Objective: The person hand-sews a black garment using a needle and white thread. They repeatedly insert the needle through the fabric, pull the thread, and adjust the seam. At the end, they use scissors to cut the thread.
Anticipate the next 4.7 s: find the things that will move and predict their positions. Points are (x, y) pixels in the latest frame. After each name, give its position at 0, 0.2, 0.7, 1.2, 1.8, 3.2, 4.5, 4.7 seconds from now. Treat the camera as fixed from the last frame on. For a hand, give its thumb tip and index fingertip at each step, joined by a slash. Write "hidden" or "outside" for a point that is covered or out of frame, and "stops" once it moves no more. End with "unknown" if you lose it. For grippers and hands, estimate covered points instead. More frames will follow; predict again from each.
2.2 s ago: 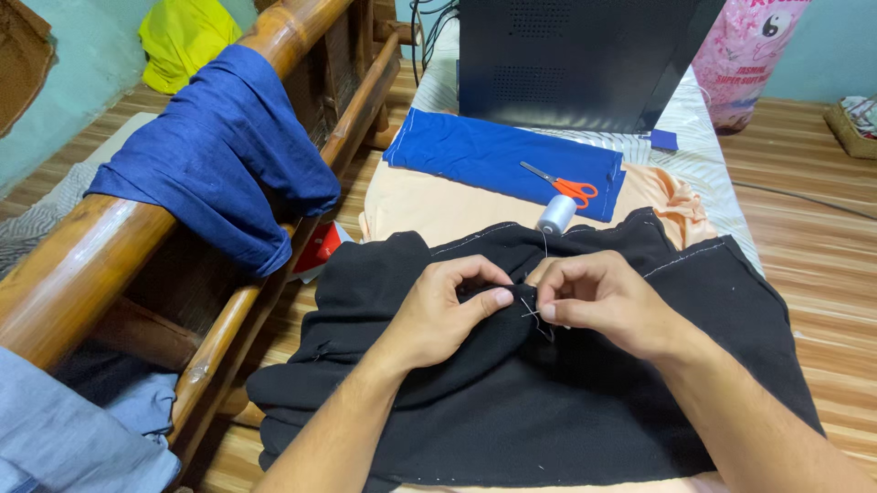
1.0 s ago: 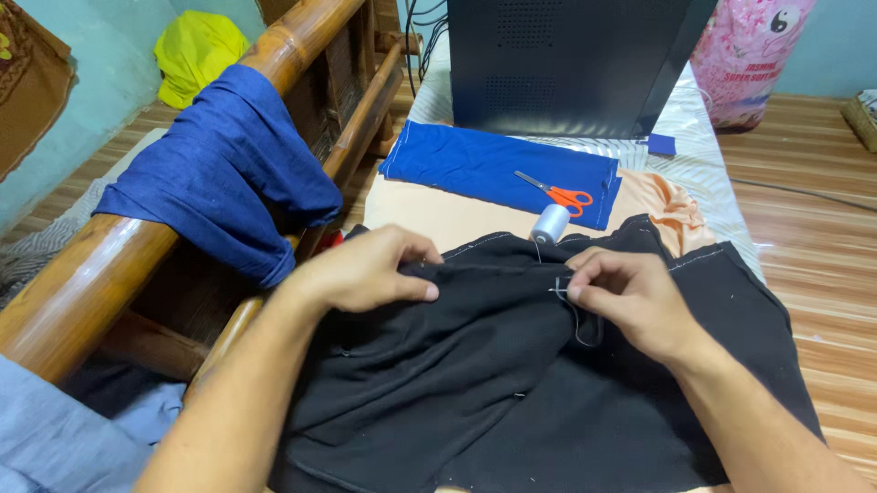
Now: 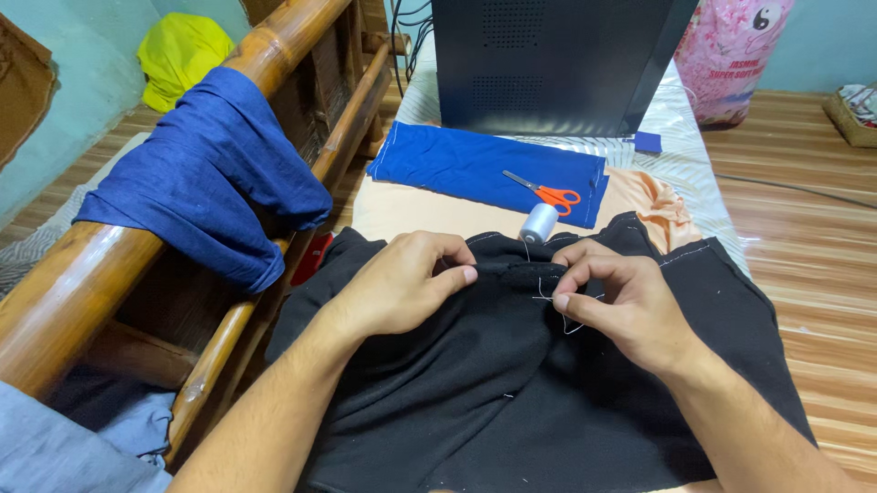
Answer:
needle with white thread: (544, 299) (540, 301) (549, 298) (552, 295) (622, 288) (540, 294) stops
left hand: (475, 275)/(469, 269) (491, 296)/(479, 275) (508, 292)/(490, 277) (503, 285)/(499, 277) (500, 267)/(497, 273) (514, 297)/(509, 303) (510, 292)/(503, 294) (508, 290)/(505, 295)
right hand: (559, 304)/(560, 303) (555, 306)/(556, 307) (564, 306)/(567, 303) (567, 305)/(569, 301) (647, 294)/(641, 287) (553, 298)/(556, 297) (544, 287)/(556, 288) (545, 291)/(556, 295)

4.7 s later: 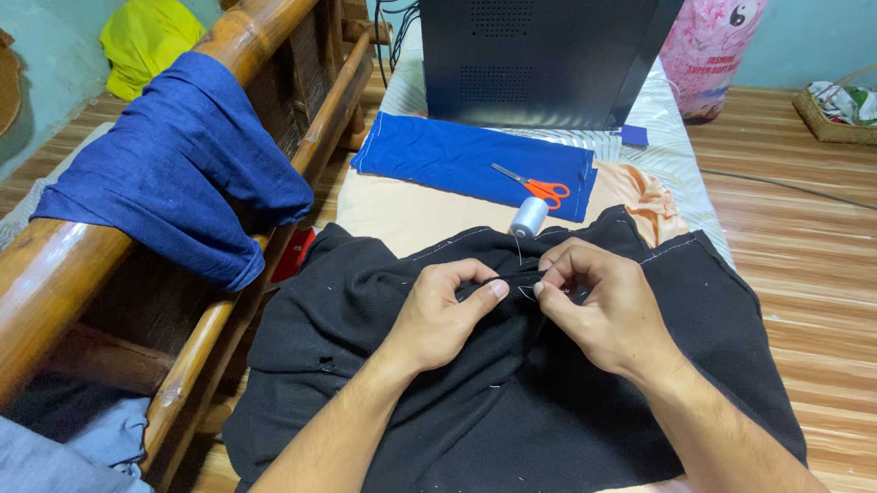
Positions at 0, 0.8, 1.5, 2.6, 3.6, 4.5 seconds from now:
needle with white thread: (529, 290) (528, 289) (531, 295) (534, 313) (533, 292) (509, 301)
left hand: (503, 288)/(499, 294) (502, 290)/(496, 288) (511, 296)/(508, 288) (517, 316)/(525, 316) (510, 297)/(516, 293) (506, 288)/(512, 292)
right hand: (540, 290)/(551, 293) (534, 287)/(550, 285) (543, 295)/(553, 298) (546, 310)/(549, 318) (546, 300)/(532, 277) (516, 308)/(513, 305)

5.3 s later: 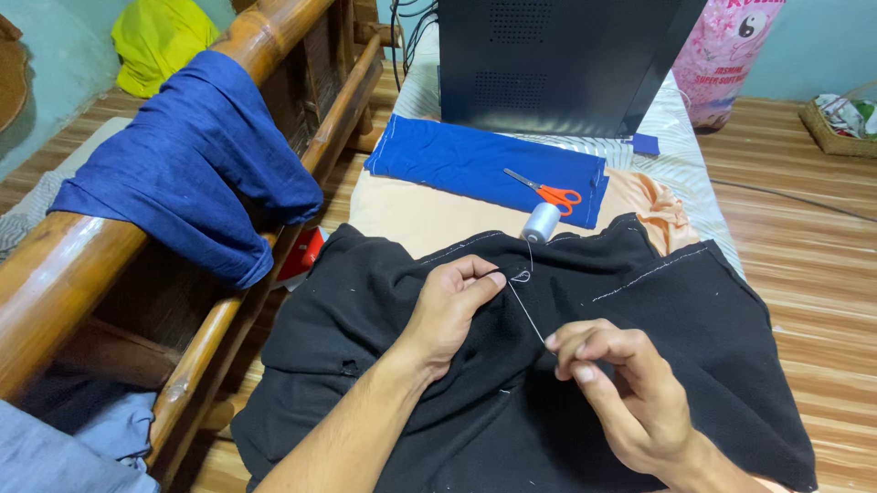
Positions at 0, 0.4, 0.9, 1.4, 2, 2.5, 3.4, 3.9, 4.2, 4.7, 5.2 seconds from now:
needle with white thread: (554, 345) (582, 344) (596, 336) (606, 317) (555, 307) (549, 310) (541, 304) (546, 308) (546, 311) (548, 323) (547, 330)
left hand: (502, 278)/(506, 281) (494, 274)/(502, 275) (495, 274)/(503, 276) (494, 275)/(502, 278) (527, 307)/(528, 305) (525, 317)/(519, 320) (527, 308)/(519, 307) (528, 311)/(530, 309) (529, 315)/(532, 316) (532, 326)/(540, 327) (533, 333)/(540, 332)
right hand: (579, 368)/(584, 360) (604, 351)/(601, 336) (610, 336)/(605, 326) (617, 328)/(609, 316) (573, 301)/(572, 306) (563, 311)/(565, 308) (552, 304)/(567, 303) (557, 305)/(561, 310) (558, 308)/(556, 310) (562, 314)/(555, 315) (562, 324)/(566, 335)

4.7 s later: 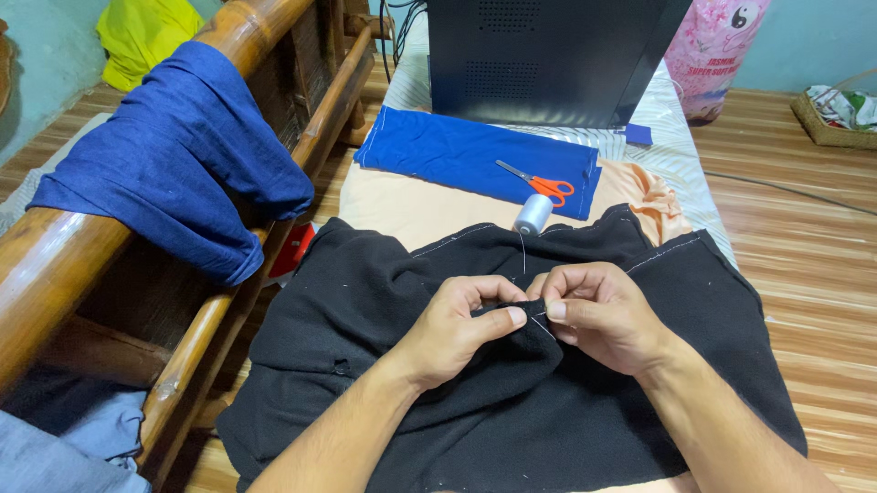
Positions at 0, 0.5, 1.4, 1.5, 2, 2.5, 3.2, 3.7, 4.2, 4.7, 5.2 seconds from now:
needle with white thread: (540, 315) (539, 321) (529, 306) (528, 303) (527, 288) (502, 312) (484, 405) (554, 390) (593, 343) (583, 309) (547, 313)
left hand: (524, 318)/(532, 319) (524, 325)/(532, 324) (513, 303)/(521, 307) (513, 301)/(521, 305) (508, 289)/(512, 285) (504, 289)/(509, 291) (493, 277)/(498, 278) (486, 270)/(493, 273) (486, 269)/(491, 272) (494, 282)/(499, 278) (525, 317)/(527, 309)
right hand: (554, 305)/(547, 307) (554, 316)/(558, 326) (540, 298)/(538, 303) (541, 299)/(537, 302) (553, 291)/(550, 275) (511, 331)/(505, 325) (496, 456)/(510, 444) (579, 404)/(577, 396) (606, 353)/(598, 345) (603, 315)/(598, 312) (564, 313)/(566, 313)

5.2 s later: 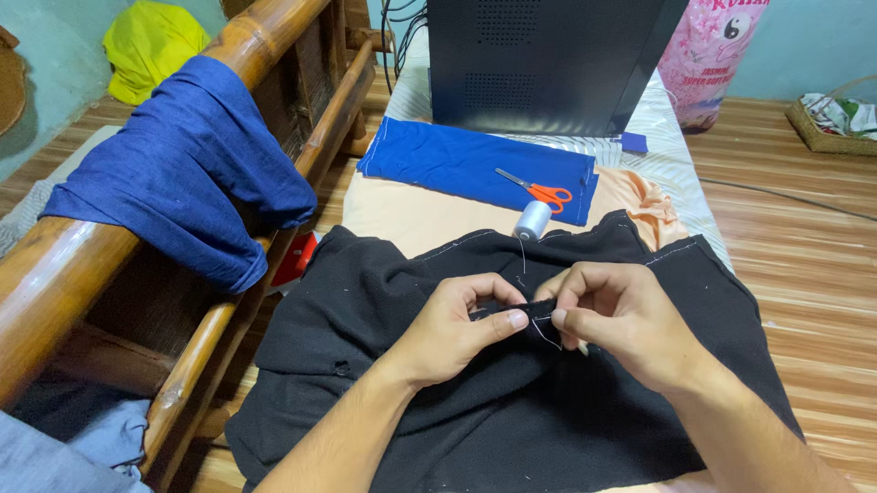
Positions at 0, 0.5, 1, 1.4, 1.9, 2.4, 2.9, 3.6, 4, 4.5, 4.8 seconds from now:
needle with white thread: (545, 318) (547, 308) (544, 310) (542, 309) (542, 307) (533, 309) (537, 310) (541, 321) (538, 325) (535, 318) (555, 293)
left hand: (524, 322)/(525, 314) (518, 309)/(513, 311) (521, 314)/(516, 315) (519, 312)/(515, 314) (520, 310)/(515, 311) (522, 312)/(515, 307) (521, 313)/(520, 312) (526, 327)/(531, 326) (527, 326)/(530, 326) (522, 315)/(529, 316) (515, 303)/(519, 301)
right hand: (562, 317)/(563, 318) (560, 314)/(564, 312) (556, 313)/(560, 313) (553, 312)/(559, 314) (555, 312)/(561, 312) (538, 307)/(554, 307) (547, 313)/(552, 315) (555, 312)/(551, 318) (548, 317)/(549, 329) (546, 322)/(548, 322) (571, 292)/(573, 289)

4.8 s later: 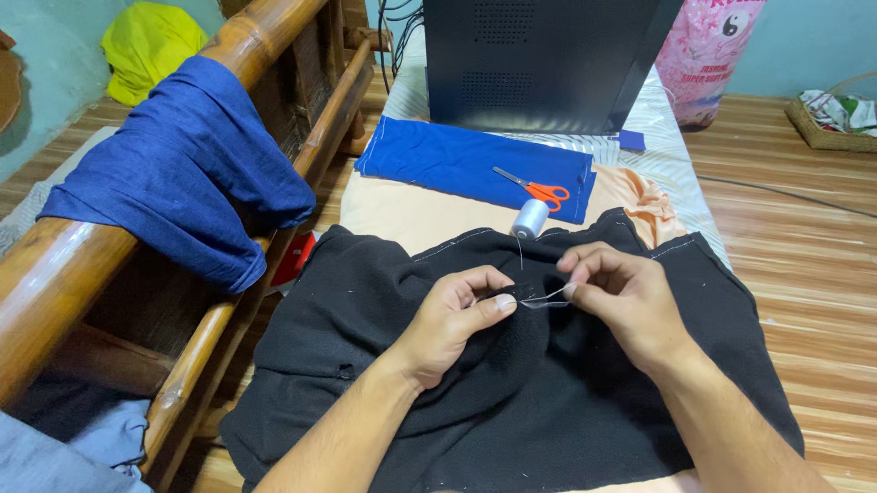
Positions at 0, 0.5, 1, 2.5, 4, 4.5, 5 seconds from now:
black garment: (514, 370) (513, 371) (513, 371) (506, 353) (509, 366) (512, 366) (514, 353)
needle with white thread: (554, 293) (519, 288) (518, 310) (563, 372) (547, 311) stops
left hand: (513, 303)/(518, 301) (502, 289)/(509, 289) (516, 307)/(518, 311) (492, 283)/(496, 287) (517, 326)/(510, 311) (494, 326)/(480, 311) (497, 312)/(488, 302)
right hand: (569, 292)/(572, 288) (569, 290)/(568, 269) (531, 317)/(527, 311) (583, 375)/(587, 367) (563, 313)/(564, 310) stops

